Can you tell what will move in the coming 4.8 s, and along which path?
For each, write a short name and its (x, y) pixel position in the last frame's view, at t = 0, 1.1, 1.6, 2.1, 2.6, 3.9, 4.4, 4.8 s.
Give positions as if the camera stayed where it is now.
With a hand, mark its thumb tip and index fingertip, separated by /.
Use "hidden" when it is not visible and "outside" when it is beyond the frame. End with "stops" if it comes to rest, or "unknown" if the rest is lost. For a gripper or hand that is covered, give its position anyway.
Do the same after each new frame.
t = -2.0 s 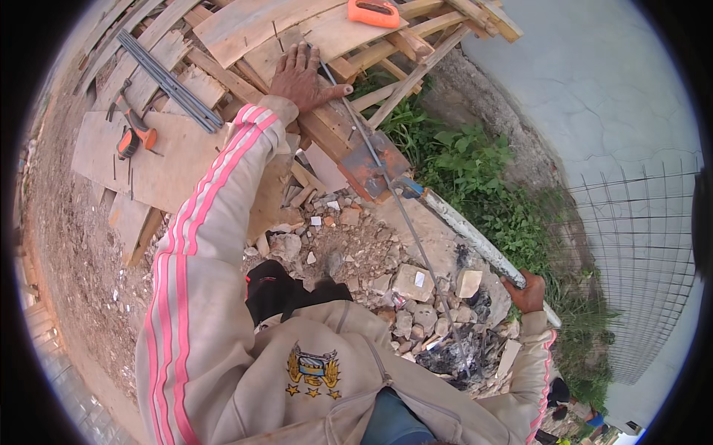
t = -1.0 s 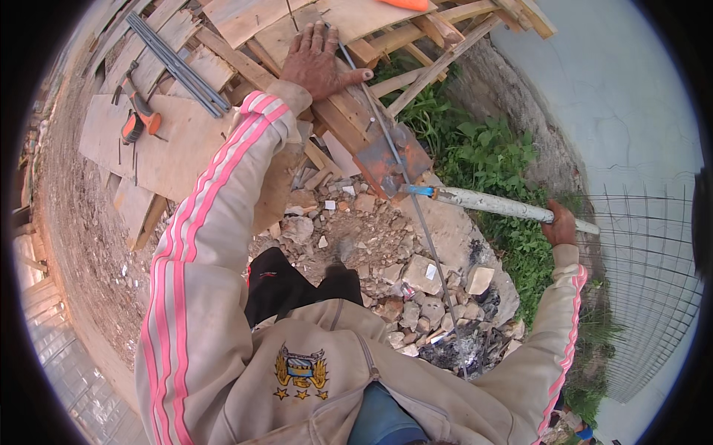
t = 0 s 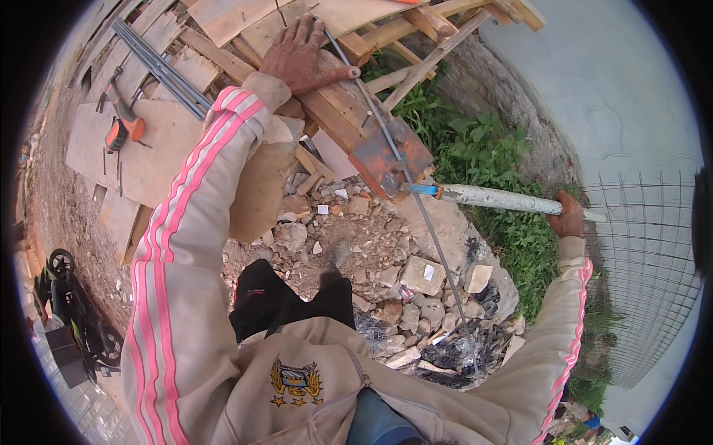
long white pipe rebar bender with blue head: (504, 199) (500, 193) (493, 204) (496, 210) (493, 224) (474, 288) (460, 308) (448, 316)
thin steel rebar rod: (410, 181) (406, 179) (398, 186) (400, 194) (400, 200) (437, 193) stops
left hand: (351, 76)/(316, 20) (345, 19)/(323, 14) (332, 10)/outside (328, 13)/(346, 1) (350, 12)/outside (380, 12)/outside (385, 16)/outside (389, 12)/outside
right hand: (551, 203)/(557, 200) (551, 200)/(553, 186) (542, 210)/(547, 202) (544, 209)/(548, 200) (535, 209)/(549, 214) (467, 341)/(479, 340) (446, 353)/(464, 353) (429, 361)/(444, 365)

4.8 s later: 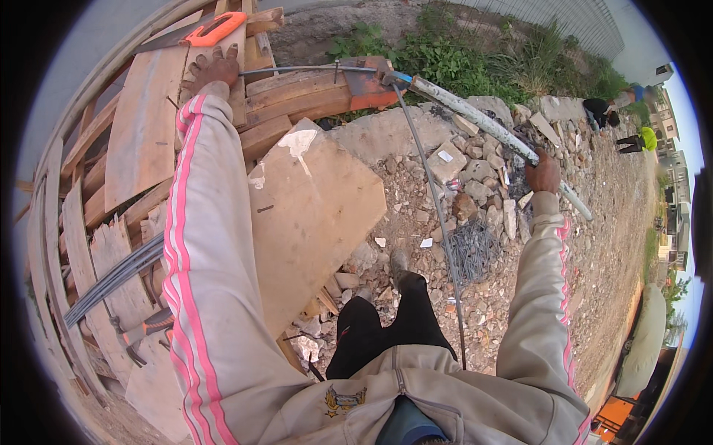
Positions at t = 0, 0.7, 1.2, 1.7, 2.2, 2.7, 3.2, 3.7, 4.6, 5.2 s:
long white pipe rebar bender with blue head: (496, 130) (498, 148) (498, 139) (500, 150) (491, 164) (485, 163) (484, 162) (424, 189) (506, 120) (455, 52)
thin steel rebar rod: (396, 87) (397, 84) (397, 85) (400, 86) (401, 86) (393, 87) (388, 87) (385, 83) (383, 42) (345, 66)
left hand: (235, 47)/(215, 45) (236, 44)/(217, 44) (238, 51)/(217, 46) (239, 49)/(218, 44) (242, 50)/(220, 45) (239, 50)/(216, 47) (237, 52)/(216, 49) (252, 60)/(239, 55) (261, 140)/(256, 147) (327, 204)/(318, 202)
right hand: (527, 160)/(535, 151) (521, 184)/(531, 176) (526, 177)/(534, 163) (526, 188)/(534, 177) (517, 211)/(526, 201) (510, 206)/(520, 197) (511, 203)/(520, 192) (397, 285)/(390, 268) (500, 185)/(499, 184) (489, 97)/(493, 98)

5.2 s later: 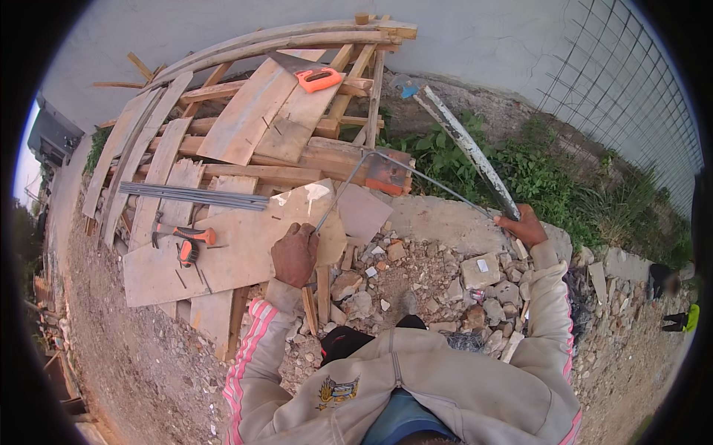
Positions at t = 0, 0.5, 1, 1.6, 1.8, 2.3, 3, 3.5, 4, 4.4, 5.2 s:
long white pipe rebar bender with blue head: (485, 169) (472, 169) (466, 174) (478, 164) (502, 179) (494, 188) (473, 156) (475, 159) (481, 159) (494, 196) (478, 274)
thin steel rebar rod: (373, 152) (372, 154) (373, 160) (370, 161) (377, 158) (370, 163) (369, 164) (371, 161) (372, 159) (374, 157) (388, 157)
left hand: (314, 236)/(311, 232) (352, 183)/(345, 177) (358, 173)/(353, 170) (363, 173)/(358, 175) (364, 172)/(360, 171) (359, 174)/(355, 171) (360, 174)/(356, 169) (361, 174)/(357, 173) (360, 172)/(355, 170) (361, 169)/(356, 167) (374, 156)/(368, 155)
right hand: (496, 221)/(504, 224) (490, 219)/(499, 224) (487, 229)/(494, 235) (503, 217)/(507, 213) (518, 211)/(522, 205) (526, 192)/(528, 180) (501, 135)/(503, 129) (507, 142)/(506, 134) (514, 150)/(511, 141) (527, 207)/(530, 198) (478, 289)/(501, 292)

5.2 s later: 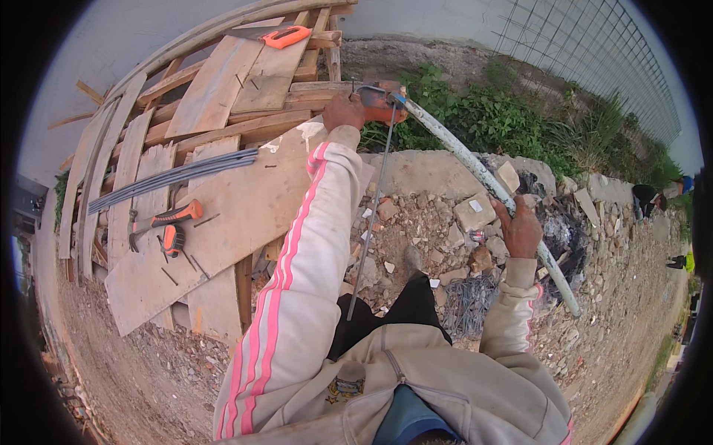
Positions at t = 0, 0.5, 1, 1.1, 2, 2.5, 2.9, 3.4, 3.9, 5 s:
long white pipe rebar bender with blue head: (492, 185) (498, 179) (495, 176) (495, 174) (508, 182) (510, 191) (507, 202) (504, 203) (505, 200) (420, 185)
thin steel rebar rod: (373, 89) (354, 92) (354, 92) (354, 92) (368, 84) (363, 99) (363, 107) (355, 97) (349, 89) (375, 79)
left hand: (357, 93)/(349, 96) (424, 39)/(427, 34) (366, 264)/(328, 211) (385, 286)/(344, 230) (363, 278)/(336, 219) (350, 270)/(333, 218) (339, 262)/(335, 218) (338, 261)/(334, 219) (348, 267)/(336, 219) (349, 230)/(355, 227)
right hand: (498, 199)/(519, 198) (500, 196)/(519, 193) (504, 197)/(513, 192) (504, 197)/(515, 189) (508, 194)/(521, 190) (503, 202)/(519, 199) (495, 205)/(515, 200) (493, 209)/(512, 207) (495, 207)/(513, 202) (398, 228)/(396, 223)

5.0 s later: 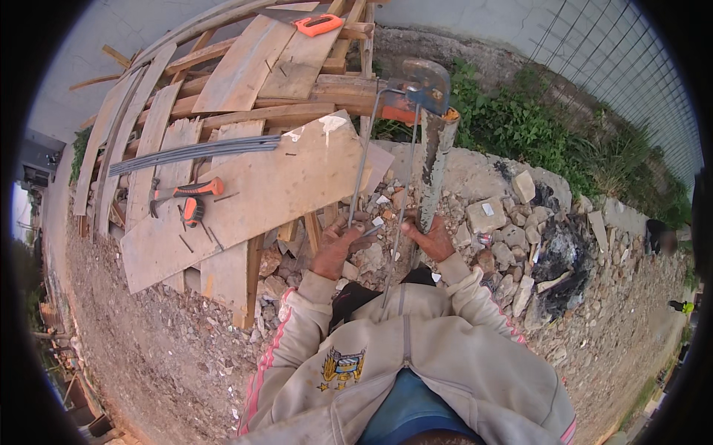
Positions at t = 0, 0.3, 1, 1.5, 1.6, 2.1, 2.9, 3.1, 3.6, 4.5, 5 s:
long white pipe rebar bender with blue head: (430, 189) (443, 173) (442, 91) (421, 65) (420, 66) (411, 70) (421, 75) (418, 78) (404, 70) (442, 79) (499, 120)
thin steel rebar rod: (396, 91) (399, 77) (341, 83) (345, 85) (346, 83) (339, 87) (343, 90) (341, 98) (341, 93) (342, 103) (350, 102)
left hand: (357, 222)/(364, 219) (371, 212)/(379, 219) (314, 96)/(328, 98) (327, 102)/(331, 103) (312, 98)/(312, 100) (280, 73)/(277, 71) (300, 93)/(294, 89) (297, 99)/(289, 96) (344, 87)/(307, 72) stops
right hand: (403, 226)/(403, 221) (402, 228)/(403, 219) (457, 134)/(460, 131) (442, 105)/(450, 106) (441, 105)/(447, 106) (441, 109)/(444, 110) (440, 114)/(447, 114) (436, 113)/(443, 114) (426, 109)/(431, 111) (461, 115)/(466, 112) (522, 132)/(524, 124)

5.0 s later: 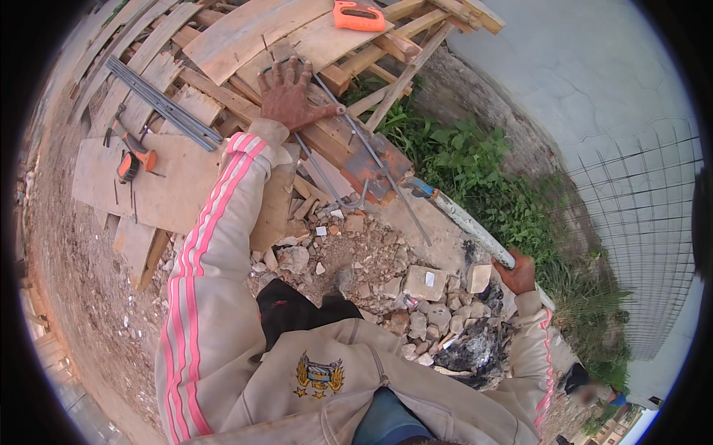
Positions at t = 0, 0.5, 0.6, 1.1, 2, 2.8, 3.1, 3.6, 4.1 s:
long white pipe rebar bender with blue head: (481, 235) (487, 198) (486, 192) (477, 191) (463, 254) (433, 281) (433, 272) (434, 290) (434, 299)
thin steel rebar rod: (336, 125) (328, 122) (328, 121) (328, 123) (333, 124) (329, 115) (328, 119) (325, 109) (322, 118)
left hand: (338, 113)/(306, 62) (337, 114)/(305, 61) (336, 114)/(304, 62) (334, 115)/(304, 61) (342, 107)/(310, 57) (348, 108)/(317, 60) (355, 108)/(332, 61) (343, 148)/(338, 129) (353, 227)/(355, 196)
right hand: (495, 263)/(503, 256) (513, 206)/(519, 197) (512, 198)/(517, 188) (505, 195)/(510, 186) (474, 289)/(485, 281) (432, 317)/(443, 316) (434, 311)/(442, 312) (428, 312)/(442, 317) (426, 315)/(442, 321)

